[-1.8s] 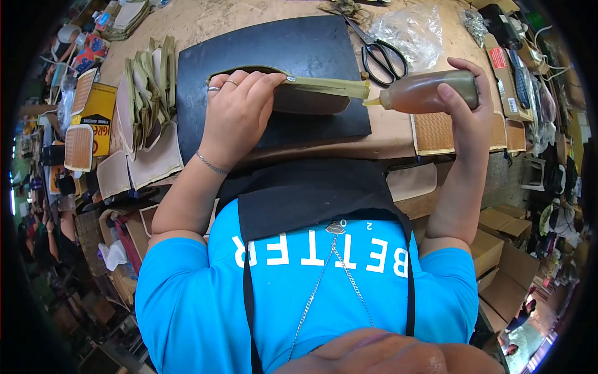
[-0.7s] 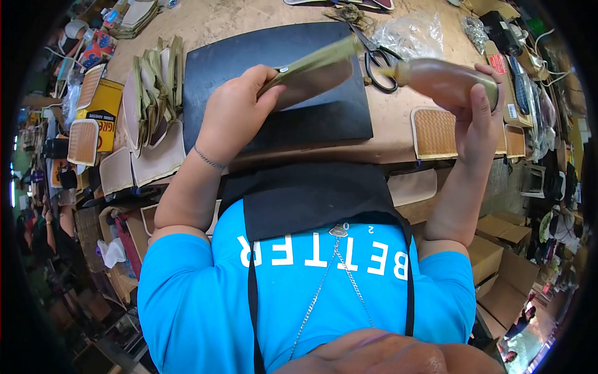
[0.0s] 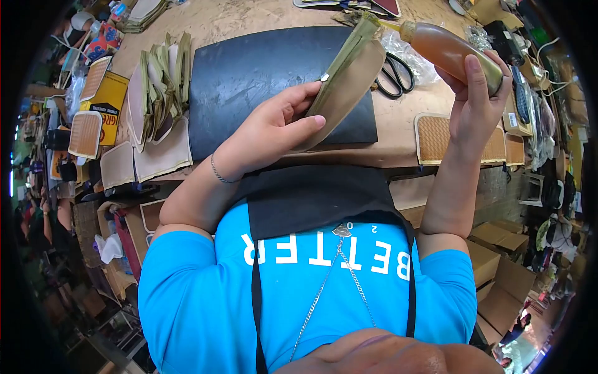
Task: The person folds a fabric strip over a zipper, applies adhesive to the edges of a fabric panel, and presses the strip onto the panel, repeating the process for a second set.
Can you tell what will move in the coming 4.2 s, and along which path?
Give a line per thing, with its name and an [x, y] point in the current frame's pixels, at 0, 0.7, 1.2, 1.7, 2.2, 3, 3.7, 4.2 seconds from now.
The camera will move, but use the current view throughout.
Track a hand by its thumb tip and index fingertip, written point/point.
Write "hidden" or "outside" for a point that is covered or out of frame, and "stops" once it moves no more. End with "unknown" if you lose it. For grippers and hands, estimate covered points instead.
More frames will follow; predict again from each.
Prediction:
amber glue squeeze bottle: [450, 53] [424, 78] [399, 101] [375, 126] [369, 143] [460, 73] [467, 87] [470, 83]
smooth beige zippered pouch panel: [340, 89] [342, 94] [340, 93] [336, 95] [332, 81] [351, 110] [343, 110] [350, 110]
left hand: [322, 122]/[332, 90] [322, 123]/[335, 91] [303, 103]/[324, 88] [292, 87]/[325, 76] [277, 75]/[314, 73] [285, 126]/[296, 123] [285, 122]/[295, 119] [286, 122]/[298, 119]
right hand: [474, 59]/[486, 51] [449, 77]/[460, 60] [417, 99]/[433, 75] [384, 130]/[410, 93] [375, 153]/[402, 105] [498, 67]/[493, 36] [479, 87]/[505, 52] [487, 93]/[511, 61]

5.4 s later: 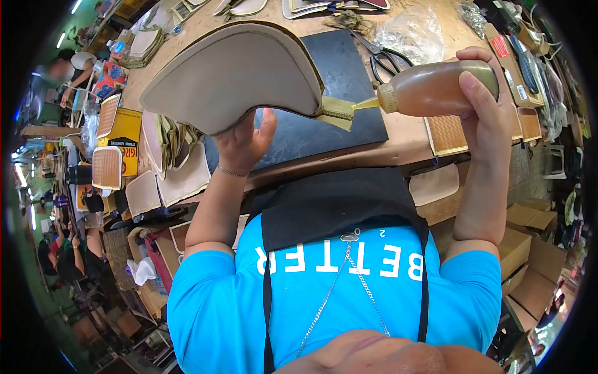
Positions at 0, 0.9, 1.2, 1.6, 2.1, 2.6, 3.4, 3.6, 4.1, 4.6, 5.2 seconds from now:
amber glue squeeze bottle: [437, 89] [436, 104] [431, 98] [438, 111] [468, 58] [486, 64] [468, 130] [480, 124] [463, 65] stops
smooth beige zippered pouch panel: [238, 79] [236, 73] [237, 74] [250, 67] [302, 59] [311, 50] [318, 52] [317, 48] [396, 44] [504, 159] [438, 218]
left hand: [264, 113]/[257, 92] [264, 112]/[255, 92] [264, 112]/[256, 94] [272, 110]/[264, 91] [301, 105]/[301, 86] [310, 100]/[312, 79] [313, 100]/[315, 78] [314, 99]/[313, 76] [355, 122]/[349, 78] [432, 170]/[448, 151] [171, 103]/[158, 104]
right hand: [465, 74]/[457, 51] [465, 93]/[471, 63] [454, 90]/[461, 62] [464, 105]/[462, 76] [478, 59]/[483, 59] [502, 74]/[501, 73] [492, 135]/[485, 115] [513, 120]/[501, 101] [461, 63]/[470, 71] [510, 162]/[512, 145] [433, 214]/[430, 211]

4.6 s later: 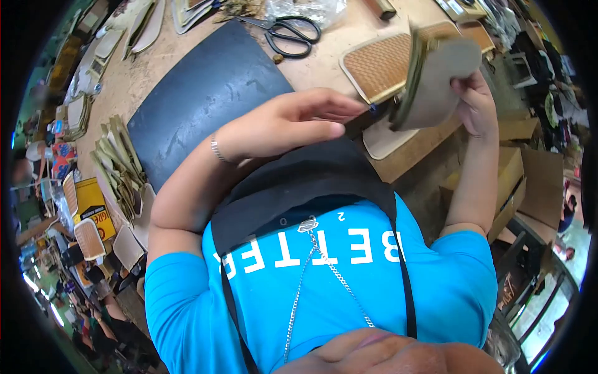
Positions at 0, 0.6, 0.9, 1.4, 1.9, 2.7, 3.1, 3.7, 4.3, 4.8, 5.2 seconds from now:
amber glue squeeze bottle: [379, 7] [379, 7] [379, 7] [379, 7] [379, 7] [379, 7] outside outside [257, 17] [241, 21] [217, 49]
smooth beige zippered pouch panel: [433, 79] [400, 166] [401, 162] [387, 166] stops
woven mauve zippered pouch panel: hidden hidden hidden [108, 147] [207, 96] [206, 102] [184, 89] [210, 102] [205, 120] [189, 121] [185, 131]
left hand: [339, 128]/[358, 97] [111, 161]/[103, 166] [105, 166]/[97, 175] [85, 149]/[88, 145] [202, 110]/[201, 87] [232, 124]/[221, 112] [165, 117]/[150, 90] [227, 164]/[205, 115] [226, 174]/[206, 127] [203, 168]/[183, 102] [183, 173]/[176, 93]
right hand: [456, 81]/[452, 61] [401, 162]/[396, 159] [399, 167]/[407, 151] [366, 162]/[376, 160] [248, 127]/[219, 97] [258, 119]/[227, 90] [372, 7]/outside outside outside [306, 6]/outside [256, 35]/outside

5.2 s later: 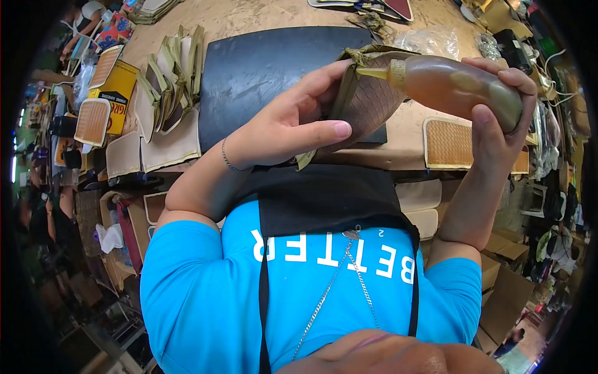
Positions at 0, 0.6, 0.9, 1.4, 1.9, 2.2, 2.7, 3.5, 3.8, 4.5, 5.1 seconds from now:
amber glue squeeze bottle: [455, 90] [426, 109] [415, 117] [398, 129] [387, 143] [386, 139] [430, 84] [458, 97] [454, 101] [454, 97] [488, 87]
woven mauve zippered pouch panel: [363, 103] [365, 87] [360, 84] [354, 77] [346, 81] [338, 73] [332, 80] [335, 87] [335, 86] [335, 86] [356, 72]
left hand: [349, 135]/[361, 65] [316, 121]/[351, 51] [311, 104]/[339, 39] [318, 82]/[340, 22] [302, 66]/[324, 12] [277, 43]/[304, 9] [319, 92]/[325, 81] [323, 93]/[329, 85] [322, 90]/[328, 83] [324, 92]/[327, 81] [339, 99]/[341, 74]
right hand: [479, 108]/[505, 71] [440, 123]/[470, 83] [424, 130]/[455, 91] [403, 141]/[428, 103] [392, 155]/[411, 117] [405, 142]/[408, 107] [457, 97]/[431, 80] [472, 92]/[479, 76] [466, 99]/[476, 81] [463, 96]/[474, 77] [509, 101]/[521, 85]

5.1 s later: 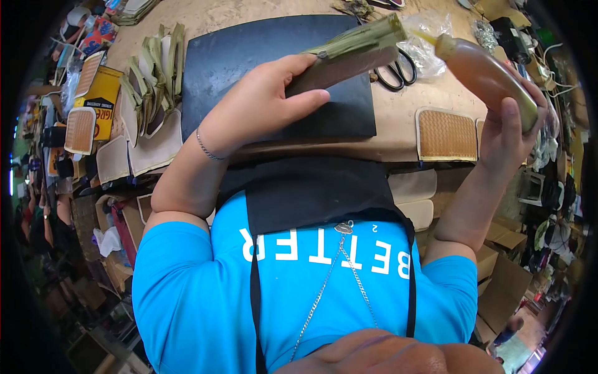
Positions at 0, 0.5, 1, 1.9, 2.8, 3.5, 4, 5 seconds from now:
amber glue squeeze bottle: [487, 79] [478, 63] [461, 73] [414, 109] [392, 146] [508, 111] [499, 117] [497, 114]
woven mauve zippered pouch panel: [336, 64] [350, 88] [348, 89] [353, 88] [341, 75] [353, 78] [344, 79] [336, 30]
left hand: [317, 95]/[320, 67] [338, 119]/[352, 82] [336, 120]/[353, 84] [316, 105]/[348, 68] [299, 72]/[329, 51] [309, 110]/[325, 87] [306, 116]/[323, 80] [302, 99]/[306, 60]
right hand: [511, 96]/[524, 79] [501, 73]/[522, 65] [483, 78]/[500, 62] [436, 109]/[451, 81] [395, 162]/[425, 119] [522, 123]/[543, 90] [515, 141]/[533, 95] [528, 134]/[534, 103]

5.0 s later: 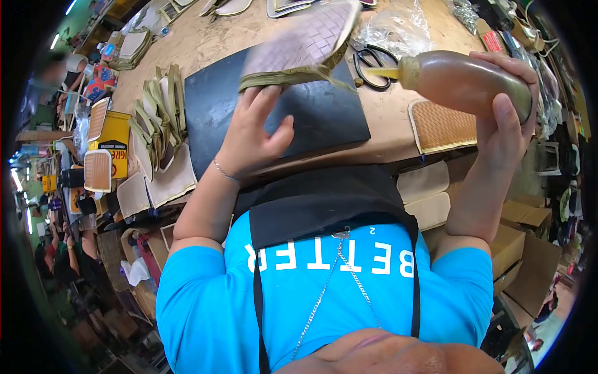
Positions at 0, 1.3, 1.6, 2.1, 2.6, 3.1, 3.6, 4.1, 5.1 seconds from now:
amber glue squeeze bottle: [464, 85] [424, 92] [432, 82] [430, 101] [449, 108] [462, 55] [462, 63] [461, 70] [461, 70]
woven mauve zippered pouch panel: [301, 49] [231, 64] [232, 65] [236, 61] [250, 40] [313, 37] [469, 104] [491, 173] [468, 164]
left hand: [285, 119]/[280, 83] [258, 105]/[257, 82] [262, 107]/[260, 85] [269, 104]/[266, 81] [293, 88]/[285, 62] [334, 82]/[328, 44] [410, 88]/[416, 88] [157, 86]/[142, 81] [141, 71]/[138, 65]
right hand: [502, 96]/[503, 61] [451, 89]/[455, 58] [461, 80]/[467, 53] [455, 102]/[463, 70] [479, 108]/[478, 79] [458, 60]/[467, 68] [490, 120]/[496, 108] [495, 179]/[500, 181] [508, 148]/[515, 155]

